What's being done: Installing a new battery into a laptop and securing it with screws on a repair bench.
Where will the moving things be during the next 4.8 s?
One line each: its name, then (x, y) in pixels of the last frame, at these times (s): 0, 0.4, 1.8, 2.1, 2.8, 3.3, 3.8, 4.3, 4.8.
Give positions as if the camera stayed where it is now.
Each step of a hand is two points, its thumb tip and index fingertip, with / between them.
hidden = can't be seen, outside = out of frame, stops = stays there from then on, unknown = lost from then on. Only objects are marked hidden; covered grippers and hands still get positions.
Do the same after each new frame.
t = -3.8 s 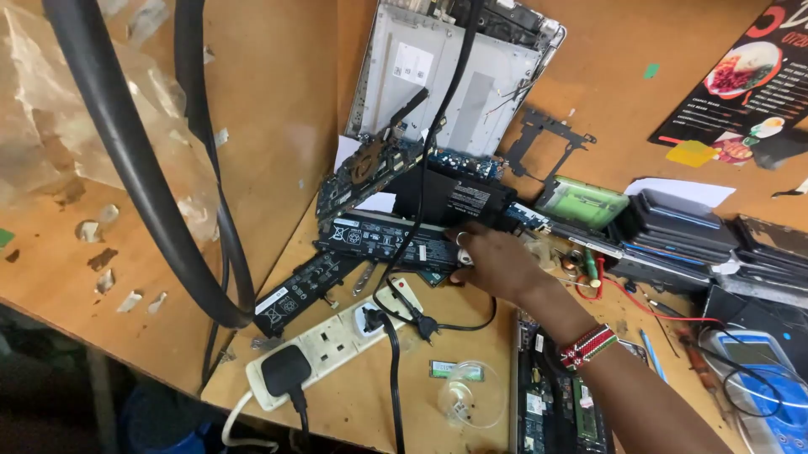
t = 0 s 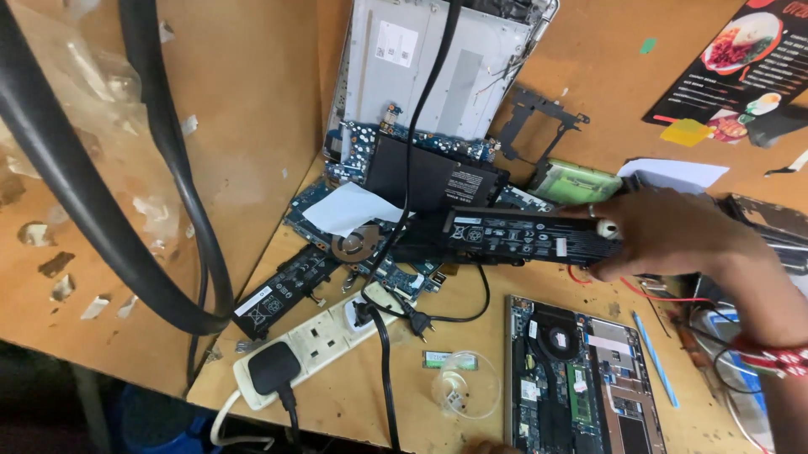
long black laptop battery: (537, 237) (646, 309) (628, 436) (632, 437) (631, 436) (642, 437) (661, 435) (647, 431) (653, 446)
white-handled screwdriver: (609, 230) (746, 367) outside outside outside outside outside outside outside
right hand: (596, 273)/(552, 218) (659, 380)/(688, 313) outside outside outside outside outside outside outside

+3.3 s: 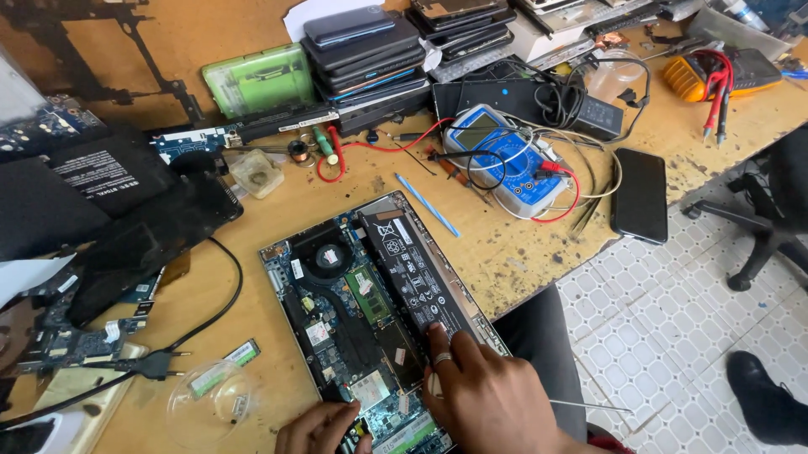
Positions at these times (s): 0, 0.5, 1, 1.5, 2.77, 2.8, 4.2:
white-handled screwdriver: (437, 383) (436, 381) (435, 378) (424, 388) (554, 425) stops
left hand: (369, 427)/(356, 402) (366, 426)/(356, 399) (371, 427)/(356, 397) (399, 346)/(408, 298) (428, 330)/(401, 267) (428, 331)/(402, 267) (422, 337)/(382, 272)
right hand: (429, 367)/(436, 325) (449, 352)/(444, 315) (457, 364)/(433, 314) (432, 382)/(419, 330) (518, 393)/(516, 384) stops

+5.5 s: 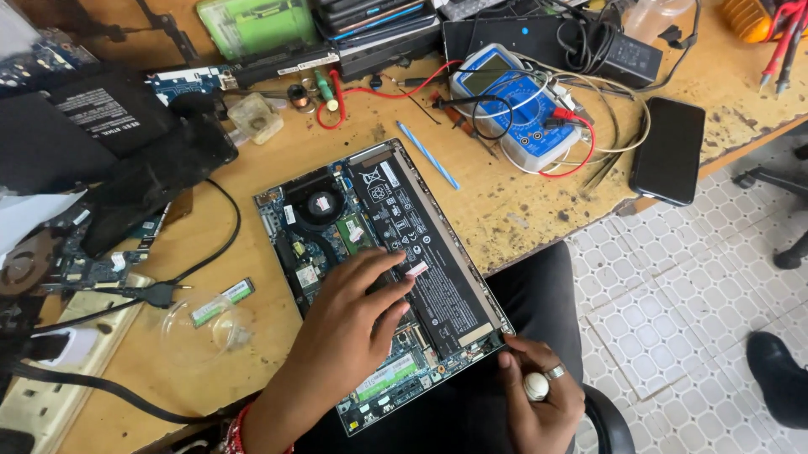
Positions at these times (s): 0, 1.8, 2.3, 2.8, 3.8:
white-handled screwdriver: (537, 386) (512, 343) (428, 361) (376, 393) (334, 388)
clear plastic screw cup: (208, 323) (211, 348) (220, 357) (245, 381) (245, 381)
left hand: (405, 307)/(410, 282) (245, 349)/(120, 354) (241, 367)/(169, 338) (260, 379)/(154, 381) (262, 379)/(160, 383)
right hand: (502, 353)/(506, 343) (529, 338)/(499, 321) (408, 366)/(390, 354) (340, 384)/(342, 375) (286, 370)/(295, 372)

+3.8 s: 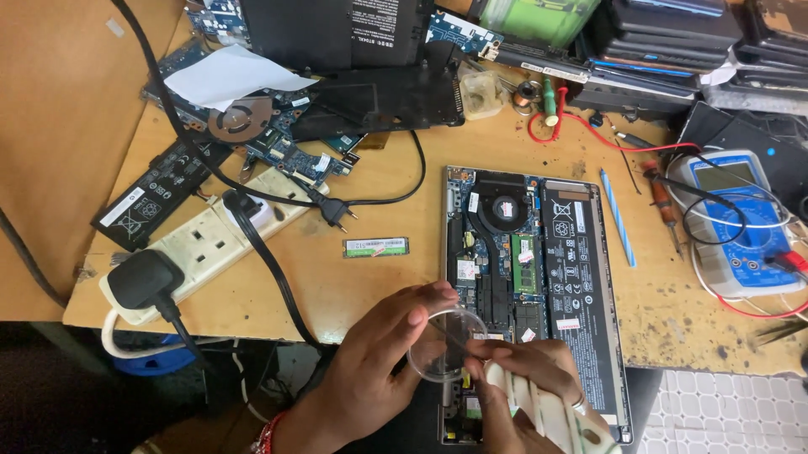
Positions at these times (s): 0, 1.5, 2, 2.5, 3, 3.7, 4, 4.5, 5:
white-handled screwdriver: (530, 401) (657, 450) outside outside outside outside outside outside outside
clear plastic screw cup: (447, 344) (417, 289) stops
left hand: (442, 345)/(421, 314) (472, 392)/(474, 357) (523, 387)/(532, 360) (530, 384)/(538, 366) (526, 383)/(535, 365) (528, 387)/(536, 371) (520, 387)/(531, 375) (552, 404)/(553, 393) (543, 425)/(535, 425)
right hand: (474, 352)/(489, 361) (632, 438)/(654, 426) outside/(674, 444) outside/(658, 444) outside outside outside (590, 436)/(607, 432) (632, 428)/(648, 443)

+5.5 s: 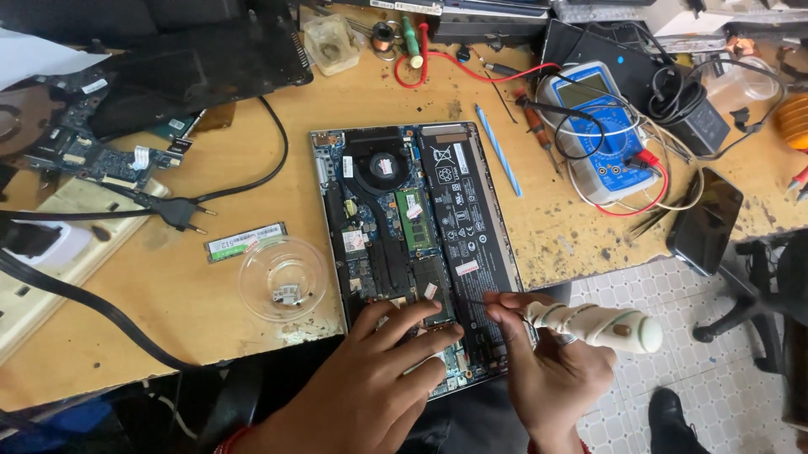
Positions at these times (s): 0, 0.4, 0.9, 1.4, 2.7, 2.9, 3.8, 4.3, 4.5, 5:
white-handled screwdriver: (581, 324) (564, 319) (565, 293) (547, 287) (639, 367) (628, 398) (639, 351) (524, 134) (511, 138) (513, 138)
left hand: (435, 379)/(435, 377) (438, 382)/(439, 375) (476, 420)/(466, 386) (463, 408)/(463, 387) (446, 364)/(425, 356) (448, 364)/(426, 355) (443, 394)/(436, 328) (463, 385)/(459, 347) (458, 382)/(460, 341) (457, 376)/(460, 338)
right hand: (493, 306)/(505, 308) (489, 302)/(492, 303) (475, 288)/(497, 298) (463, 290)/(475, 296) (516, 353)/(515, 323) (500, 371)/(491, 359) (524, 330)/(509, 294) (461, 175)/(467, 165) (454, 173)/(457, 163) (455, 176)/(456, 165)

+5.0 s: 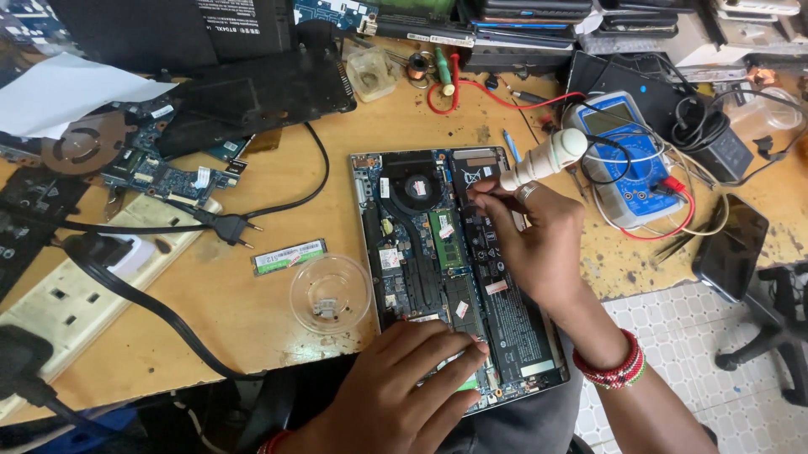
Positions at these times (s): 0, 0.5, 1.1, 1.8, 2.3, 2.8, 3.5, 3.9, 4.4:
white-handled screwdriver: (535, 164) (538, 155) (559, 152) (551, 160) (548, 169) (545, 176) (551, 184) (539, 149) (536, 165)
left hand: (481, 391)/(484, 355) (480, 392)/(485, 352) (479, 389)/(482, 352) (478, 388)/(480, 352) (478, 387)/(480, 352) (478, 387)/(482, 351) (477, 388)/(481, 354) (479, 388)/(483, 352) (422, 375)/(430, 362)
right hand: (479, 198)/(480, 187) (480, 194)/(479, 187) (490, 192)/(486, 193) (485, 195)/(482, 197) (482, 200)/(481, 193) (481, 201)/(478, 193) (469, 199)/(472, 176) (456, 194)/(480, 199) (465, 198)/(470, 199)

